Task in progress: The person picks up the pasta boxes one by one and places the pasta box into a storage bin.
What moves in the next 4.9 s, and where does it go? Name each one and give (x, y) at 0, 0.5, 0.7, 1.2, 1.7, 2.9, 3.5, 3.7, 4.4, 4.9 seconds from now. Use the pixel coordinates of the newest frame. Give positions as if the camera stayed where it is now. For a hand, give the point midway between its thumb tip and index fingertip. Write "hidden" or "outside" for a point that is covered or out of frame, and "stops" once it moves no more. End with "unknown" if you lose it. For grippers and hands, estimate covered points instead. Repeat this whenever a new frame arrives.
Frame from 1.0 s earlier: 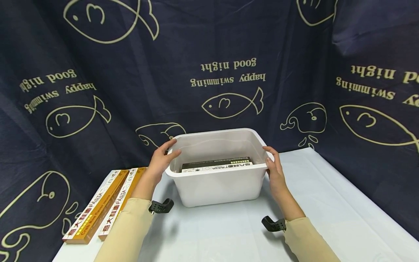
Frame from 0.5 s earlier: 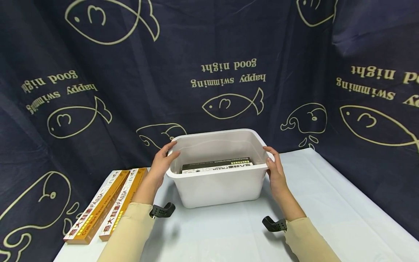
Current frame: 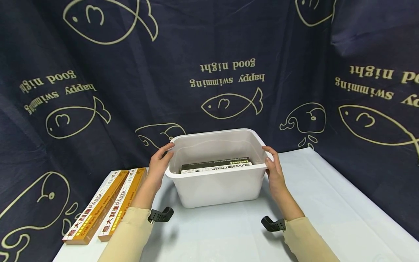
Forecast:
left hand: (172, 148) (170, 153) (168, 155) (165, 162) (159, 175) (125, 201) (116, 207) (114, 208) (115, 219) (116, 221)

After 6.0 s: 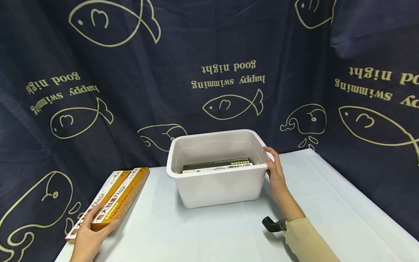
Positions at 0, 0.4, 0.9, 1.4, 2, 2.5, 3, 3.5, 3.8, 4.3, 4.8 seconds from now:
orange and white pasta box: (122, 196) (121, 195) (118, 194) (117, 196) (118, 194) (118, 192) (120, 185) (126, 172) (129, 166) (139, 165) (152, 165)
left hand: (109, 212) (105, 213) (100, 211) (94, 212) (91, 212) (83, 210) (83, 202) (88, 190) (90, 185) (98, 181) (109, 178)

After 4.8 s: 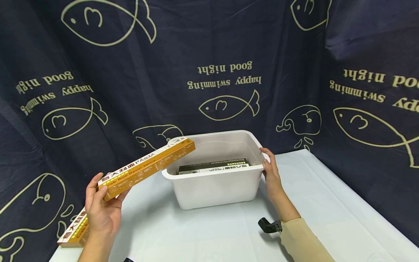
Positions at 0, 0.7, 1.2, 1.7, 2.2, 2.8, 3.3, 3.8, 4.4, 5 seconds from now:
orange and white pasta box: (147, 167) (160, 167) (166, 165) (174, 162) (182, 162) (192, 163) (201, 164) (204, 165) (211, 170) (211, 170)
left hand: (103, 180) (112, 173) (116, 168) (127, 161) (137, 156) (152, 153) (163, 155) (168, 157) (174, 161) (170, 165)

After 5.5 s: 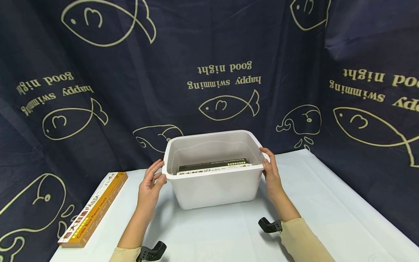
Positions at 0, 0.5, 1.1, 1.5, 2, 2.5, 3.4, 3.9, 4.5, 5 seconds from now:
left hand: (164, 169) (153, 174) (138, 175) (126, 176) (112, 180) (95, 182) (80, 197) (85, 206) (87, 213) (87, 214)

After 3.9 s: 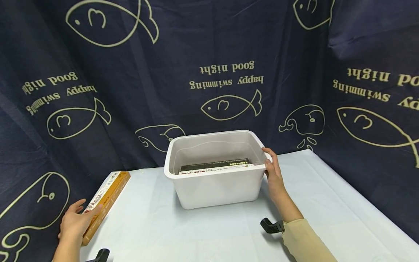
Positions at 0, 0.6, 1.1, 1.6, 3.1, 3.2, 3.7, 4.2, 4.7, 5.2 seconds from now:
orange and white pasta box: (101, 202) (101, 202) (102, 203) (107, 201) (121, 198) (121, 198) (122, 198) (120, 199) (117, 196) (119, 191)
left hand: (88, 205) (90, 212) (90, 212) (94, 205) (84, 194) (89, 195) (109, 205) (105, 207) (100, 203) (99, 197)

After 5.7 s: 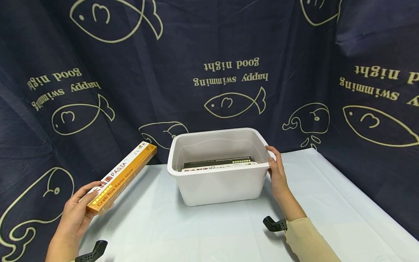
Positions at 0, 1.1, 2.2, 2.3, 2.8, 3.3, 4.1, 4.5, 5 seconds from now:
orange and white pasta box: (123, 176) (137, 166) (150, 167) (150, 166) (149, 159) (152, 155) (168, 152) (175, 151) (183, 151)
left hand: (98, 186) (106, 178) (116, 171) (114, 170) (106, 167) (110, 163) (130, 152) (139, 149) (151, 144)

